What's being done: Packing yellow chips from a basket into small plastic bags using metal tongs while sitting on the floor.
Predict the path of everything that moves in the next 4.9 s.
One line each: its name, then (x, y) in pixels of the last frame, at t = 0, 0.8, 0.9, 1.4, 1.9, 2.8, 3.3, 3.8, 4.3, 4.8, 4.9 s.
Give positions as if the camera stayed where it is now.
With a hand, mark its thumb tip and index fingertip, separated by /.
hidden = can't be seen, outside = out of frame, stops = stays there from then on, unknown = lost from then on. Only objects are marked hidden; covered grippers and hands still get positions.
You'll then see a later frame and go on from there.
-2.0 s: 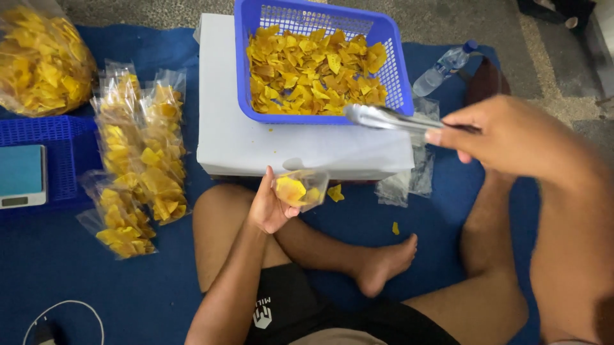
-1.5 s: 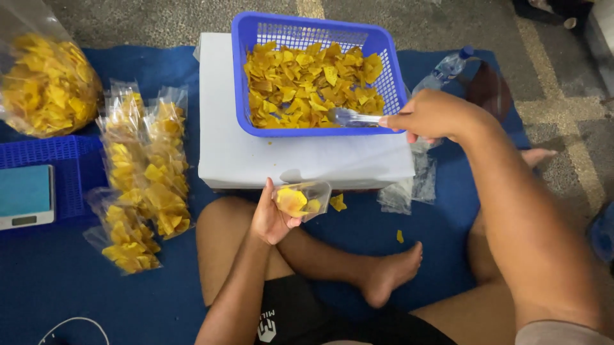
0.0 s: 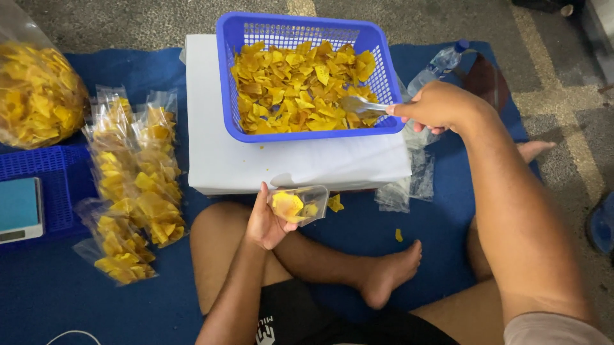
metal tongs: (379, 107) (374, 104) (376, 108) (381, 115) (386, 110) (360, 195) (372, 118) (361, 102) (345, 97) stops
right hand: (401, 112)/(412, 123) (397, 109)/(405, 119) (397, 112)/(406, 122) (402, 118)/(406, 126) (414, 124)/(416, 132) (382, 208)/(403, 215) (399, 124)/(431, 150) (379, 106)/(386, 117) (362, 105)/(372, 101) (371, 102)/(377, 117) (368, 101)/(383, 121)

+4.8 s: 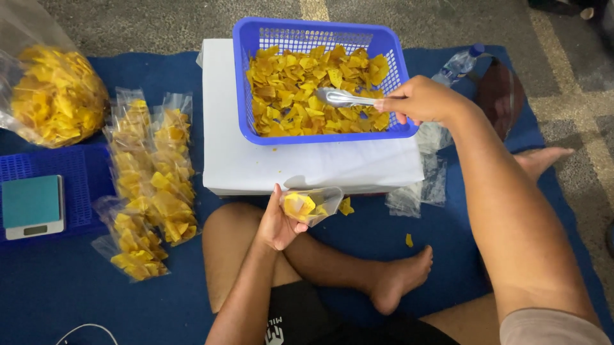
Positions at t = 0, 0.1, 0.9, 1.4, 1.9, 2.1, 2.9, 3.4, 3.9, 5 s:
metal tongs: (359, 100) (360, 99) (353, 99) (356, 103) (370, 98) (386, 99) (466, 175) (455, 192) (458, 197) (446, 210)
small clear plastic bag of chips: (311, 205) (311, 205) (310, 204) (310, 205) (306, 205) (304, 204) (314, 203) (319, 206) (319, 208) (340, 217)
large flat yellow chip: hidden hidden (308, 106) (307, 106) (312, 92) (323, 84) (355, 169) (348, 192) (353, 203) (352, 214)
left hand: (274, 185)/(299, 198) (274, 184)/(299, 197) (272, 183)/(300, 197) (272, 184)/(301, 199) (268, 185)/(297, 200) (265, 189)/(301, 195) (271, 190)/(303, 195) (277, 191)/(309, 196) (277, 190)/(306, 197) (299, 197)/(326, 200)
right hand: (384, 104)/(390, 119) (382, 104)/(396, 124) (383, 107)/(380, 105) (383, 111)/(382, 104) (398, 107)/(392, 108) (412, 110)/(410, 108) (516, 200)/(504, 172) (502, 212)/(491, 193) (503, 216)/(497, 192) (479, 220)/(490, 223)

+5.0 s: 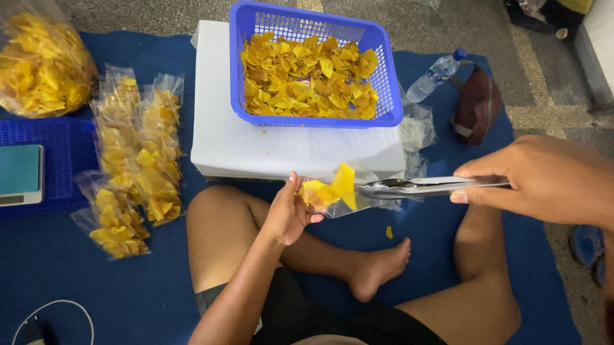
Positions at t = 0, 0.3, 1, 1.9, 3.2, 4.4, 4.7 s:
metal tongs: (432, 186) (433, 186) (420, 184) (406, 186) (376, 92) (374, 84) (410, 115)
small clear plastic bag of chips: (331, 196) (337, 195) (339, 197) (336, 193) (316, 195) (313, 193) (314, 189)
large flat yellow chip: (344, 186) (343, 192) (338, 196) (329, 189) (300, 194) stops
small yellow chip: (326, 67) (326, 67) (326, 67) (326, 67) (326, 67) (329, 61) (338, 93)
left hand: (292, 174)/(318, 180) (294, 176)/(322, 181) (294, 178)/(319, 184) (304, 180)/(323, 181) (280, 177)/(303, 183) (274, 174)/(301, 180) (278, 177)/(304, 174)
right hand: (461, 193)/(470, 198) (469, 192)/(469, 192) (454, 188)/(470, 211) (431, 196)/(439, 203) (396, 96)/(402, 110) (391, 98)/(393, 108) (440, 135)/(436, 138)

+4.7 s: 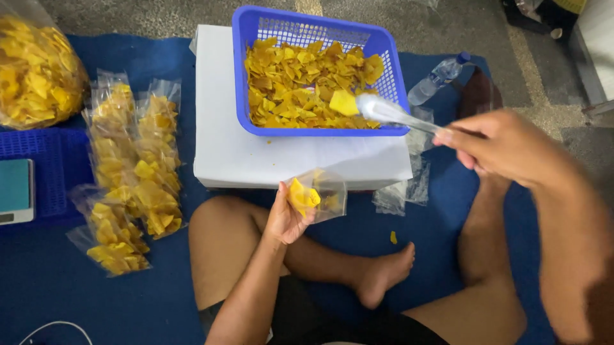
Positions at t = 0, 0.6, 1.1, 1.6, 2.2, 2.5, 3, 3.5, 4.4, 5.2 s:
metal tongs: (414, 122) (431, 191) (384, 197) (429, 129) (433, 57) (480, 110) (516, 110) (442, 89) (349, 89) (317, 79)
small clear plastic bag of chips: (317, 196) (323, 195) (325, 197) (319, 198) (318, 200) (321, 202) (320, 201) (326, 202) stops
small yellow chip: (343, 103) (342, 190) (317, 204) (313, 199) (313, 202) (314, 204) (315, 203) (320, 204) stops
left hand: (280, 183)/(306, 180) (282, 183)/(307, 178) (291, 185)/(307, 180) (279, 185)/(303, 181) (278, 185)/(295, 186) (282, 190)/(307, 184) stops
right hand: (446, 142)/(441, 145) (470, 207)/(472, 203) (411, 206)/(438, 216) (465, 147)/(478, 159) (471, 64)/(425, 71) (505, 158)/(434, 132) (541, 171)/(469, 121) (471, 132)/(414, 102) (372, 98)/(374, 122) (314, 67)/(330, 90)

